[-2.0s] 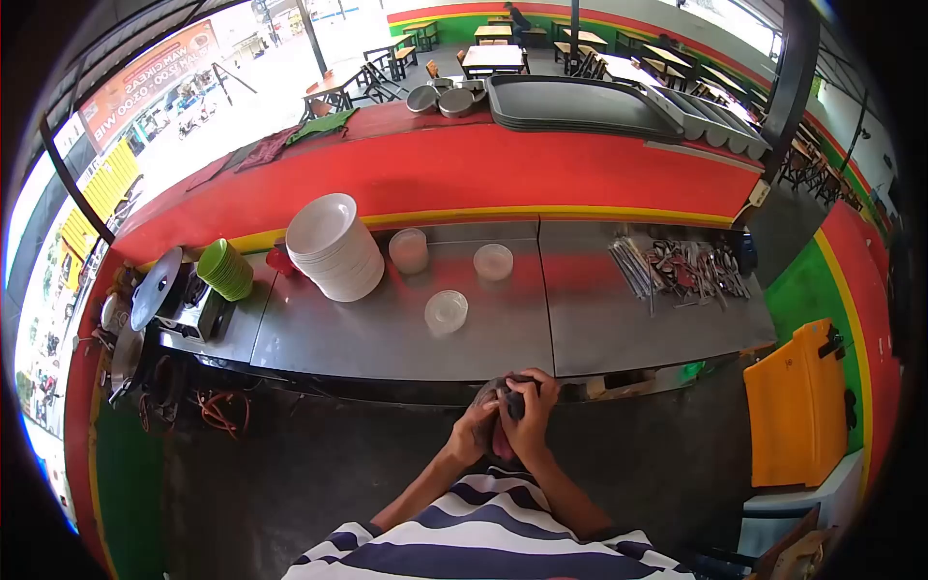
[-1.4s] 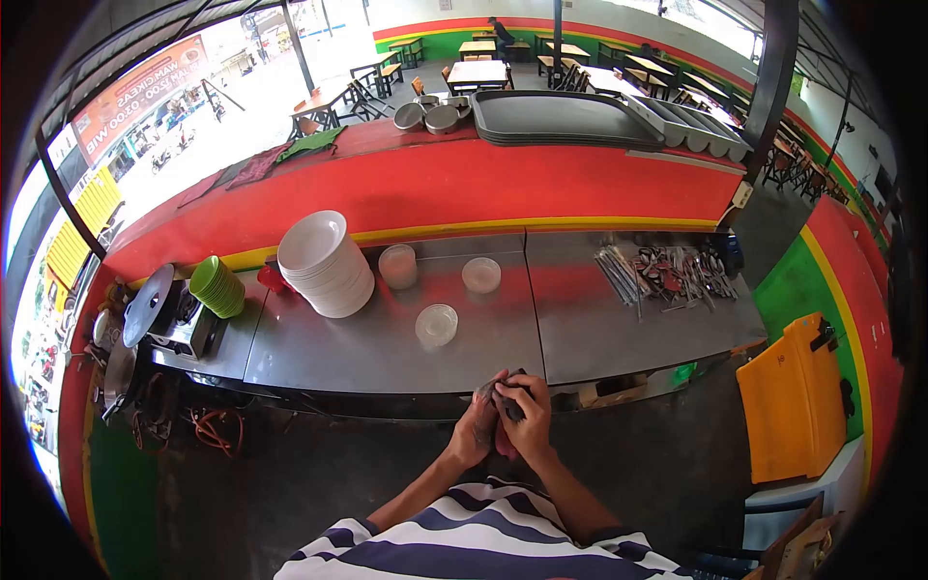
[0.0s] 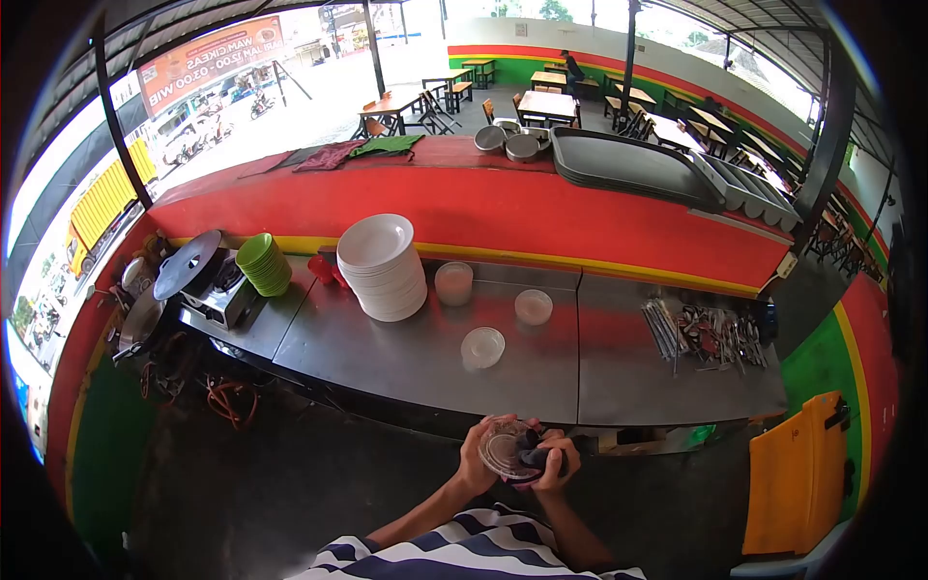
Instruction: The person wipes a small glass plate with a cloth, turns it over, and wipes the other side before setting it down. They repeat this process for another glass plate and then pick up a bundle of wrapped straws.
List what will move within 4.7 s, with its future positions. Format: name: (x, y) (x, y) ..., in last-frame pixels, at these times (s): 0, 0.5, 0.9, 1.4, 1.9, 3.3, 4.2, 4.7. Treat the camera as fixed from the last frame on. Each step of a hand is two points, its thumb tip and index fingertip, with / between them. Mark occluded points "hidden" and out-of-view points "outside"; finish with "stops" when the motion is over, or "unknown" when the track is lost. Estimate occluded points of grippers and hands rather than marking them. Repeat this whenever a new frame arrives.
pink and dark grey cloth: (532, 455) (543, 490) (539, 493) (541, 481) (553, 480) (547, 328) (534, 337) (529, 343)
small clear glass plate: (509, 449) (535, 464) (512, 476) (529, 455) (537, 454) (534, 306) stops
left hand: (480, 420)/(516, 417) (515, 455)/(511, 465) (525, 462)/(505, 468) (518, 438)/(513, 456) (525, 446)/(537, 448) (532, 306)/(540, 297) (533, 316)/(546, 305) (535, 316)/(543, 302)
right hand: (553, 448)/(543, 447) (577, 449)/(569, 446) (545, 441)/(543, 456) (567, 438)/(557, 448) (572, 436)/(563, 441) (550, 280)/(538, 295) (548, 305)/(545, 315) (526, 340)/(539, 336)

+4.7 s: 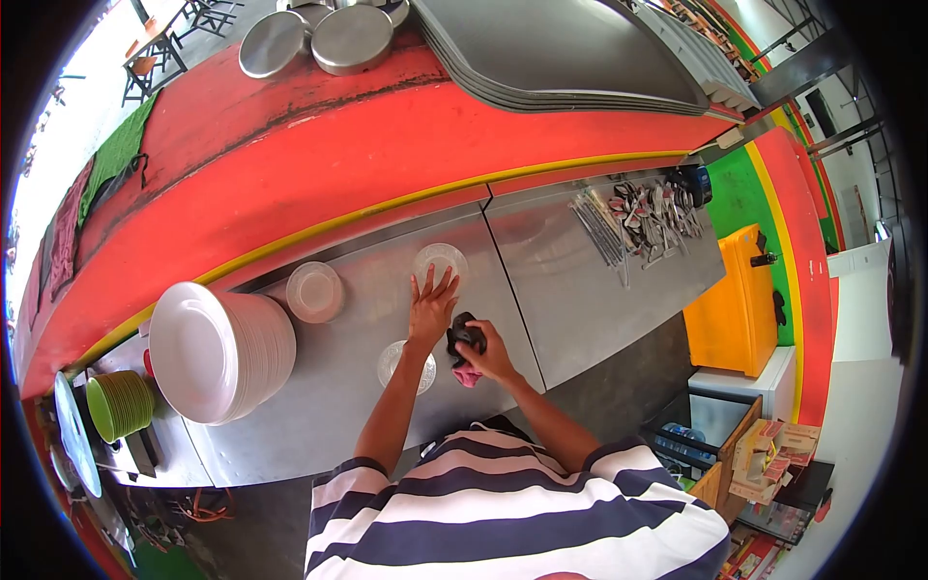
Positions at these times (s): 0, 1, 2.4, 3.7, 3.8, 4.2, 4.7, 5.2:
pink and dark grey cloth: (464, 345) (477, 350) (619, 422) (634, 438) (636, 445) (629, 458) (615, 517) (612, 539)
small clear glass plate: (403, 367) (399, 361) (582, 428) (609, 434) (608, 445) (607, 453) (589, 512) (585, 537)
left hand: (453, 298)/(457, 276) (424, 370)/(387, 342) (596, 423)/(587, 428) (631, 443)/(622, 449) (628, 445)/(616, 456) (623, 474)/(617, 476) (593, 535)/(594, 531) (584, 563)/(592, 555)
right hand: (459, 346)/(470, 325) (485, 343)/(490, 328) (625, 397)/(615, 403) (642, 413)/(631, 416) (638, 426)/(630, 428) (638, 434)/(630, 433) (619, 501)/(611, 504) (606, 534)/(602, 534)

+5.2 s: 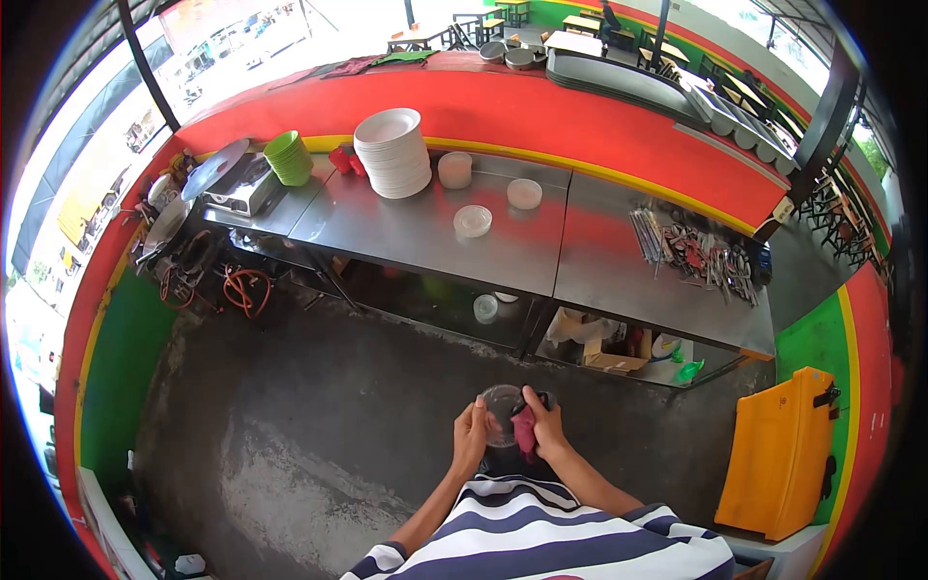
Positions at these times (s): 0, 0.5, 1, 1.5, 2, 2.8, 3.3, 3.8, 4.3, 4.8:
pink and dark grey cloth: (526, 426) (551, 432) (571, 348) (587, 260) (533, 203) (500, 175) (501, 192) (512, 236) (512, 223) (525, 213)
small clear glass plate: (500, 415) (516, 414) (545, 355) (569, 273) (520, 226) (492, 192) (488, 191) (499, 215) (509, 206) (520, 195)
left hand: (478, 400)/(492, 420) (488, 393)/(501, 421) (544, 314)/(543, 346) (557, 252)/(571, 263) (514, 205)/(527, 218) (492, 176)/(502, 189) (481, 167)/(494, 182) (486, 198)/(497, 198) (495, 196)/(492, 191) (508, 193)/(504, 186)
right hand: (525, 391)/(521, 402) (539, 414)/(543, 408) (564, 323)/(561, 323) (594, 238)/(599, 234) (527, 207)/(540, 184) (497, 176)/(510, 162) (506, 186)/(512, 186) (520, 213)/(511, 221) (518, 209)/(516, 212) (529, 196)/(530, 205)

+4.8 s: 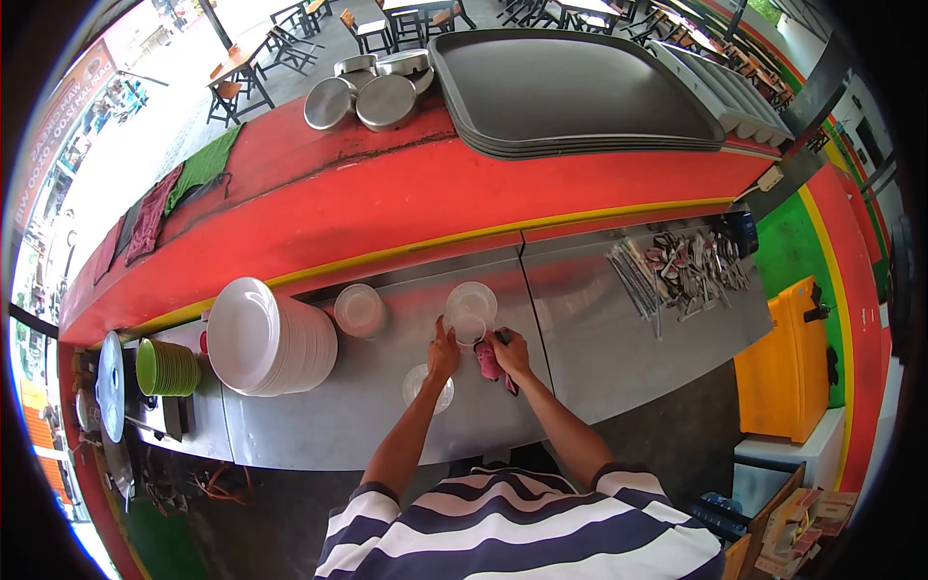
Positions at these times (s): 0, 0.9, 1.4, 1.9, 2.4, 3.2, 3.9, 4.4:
pink and dark grey cloth: (493, 360) (508, 356) (504, 364) (500, 411) (437, 451) (407, 472) (430, 461) (457, 461)
small clear glass plate: (426, 389) (426, 389) (430, 383) (412, 394) (431, 431) (401, 461) (418, 448) (435, 447)
left hand: (453, 328)/(440, 313) (460, 344)/(432, 325) (454, 388)/(417, 359) (388, 396)/(397, 368) (402, 433)/(433, 410) (364, 463)/(398, 448) (375, 459)/(410, 444) (412, 448)/(425, 446)
right hand: (488, 333)/(492, 339) (508, 331)/(508, 331) (506, 342)/(509, 339) (511, 394)/(518, 383) (427, 422)/(426, 401) (386, 437)/(381, 412) (430, 438)/(426, 419) (449, 430)/(449, 432)

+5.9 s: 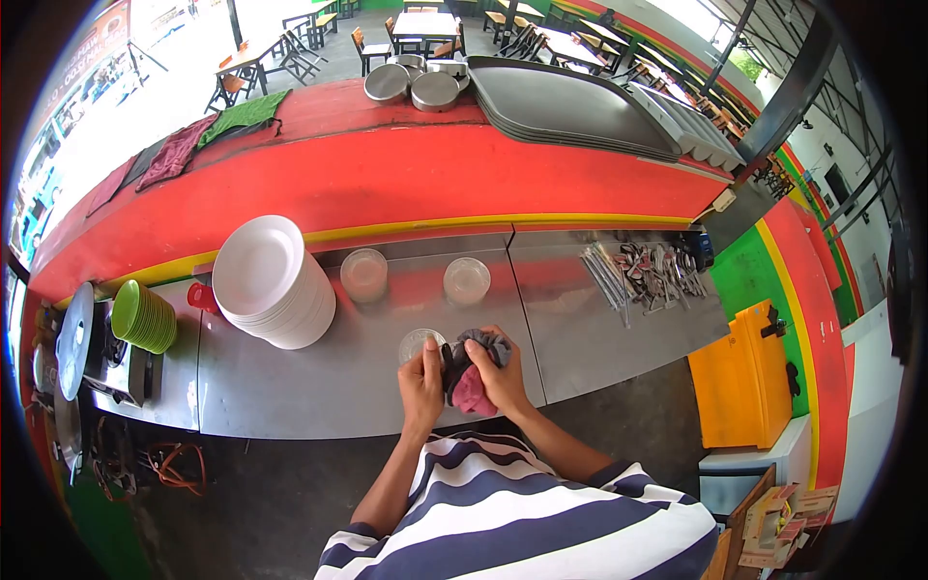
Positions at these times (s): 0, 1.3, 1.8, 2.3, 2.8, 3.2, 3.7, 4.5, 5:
pink and dark grey cloth: (471, 374) (453, 397) (464, 391) (465, 420) (440, 360) (446, 362) (461, 403) (505, 347) (552, 334)
small clear glass plate: (450, 370) (430, 385) (434, 391) (429, 409) (417, 357) (422, 353) (423, 352) (438, 346) (469, 277)
left hand: (429, 341)/(443, 371) (409, 376)/(430, 340) (419, 394)/(433, 350) (399, 399)/(420, 391) (402, 358)/(396, 354) (407, 353)/(397, 346) (406, 352)/(398, 346) (462, 344)/(451, 336) (482, 301)/(481, 282)
right hand: (469, 343)/(471, 341) (447, 396)/(443, 377) (458, 375)/(455, 357) (456, 400)/(463, 391) (434, 341)/(442, 334) (443, 344)/(451, 336) (471, 389)/(477, 386) (522, 328)/(513, 328) (564, 312)/(552, 313)

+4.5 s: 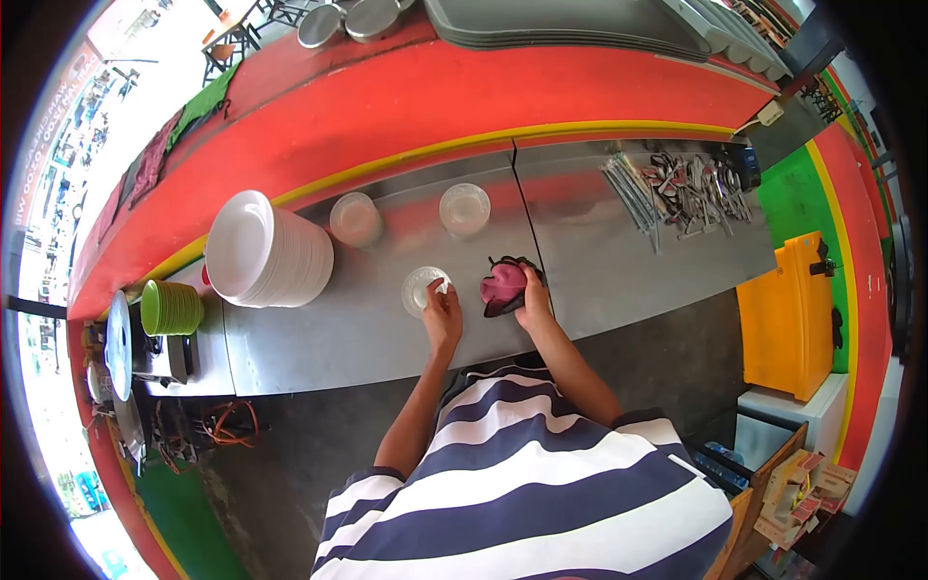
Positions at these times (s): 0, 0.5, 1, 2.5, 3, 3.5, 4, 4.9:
pink and dark grey cloth: (505, 286) (559, 270) (579, 254) (548, 243) (558, 225) (554, 225) (545, 234) (561, 263)
small clear glass plate: (429, 290) (465, 206) stops
small clear glass plate: (423, 291) (423, 291) (423, 291) (517, 277) (528, 268) (521, 251) (518, 246) (522, 260)
left hand: (451, 288)/(441, 280) (482, 232)/(478, 211) (471, 215)/(470, 208) (521, 253)/(531, 246) (524, 240)/(541, 243) (514, 221)/(531, 222) (509, 221)/(525, 219) (509, 227)/(520, 231)
right hand: (522, 264)/(514, 263) (572, 244)/(559, 243) (591, 229)/(575, 227) (538, 264)/(542, 221) (548, 225)/(549, 204) (552, 244)/(558, 205) (542, 261)/(537, 224) (558, 249)/(549, 235)

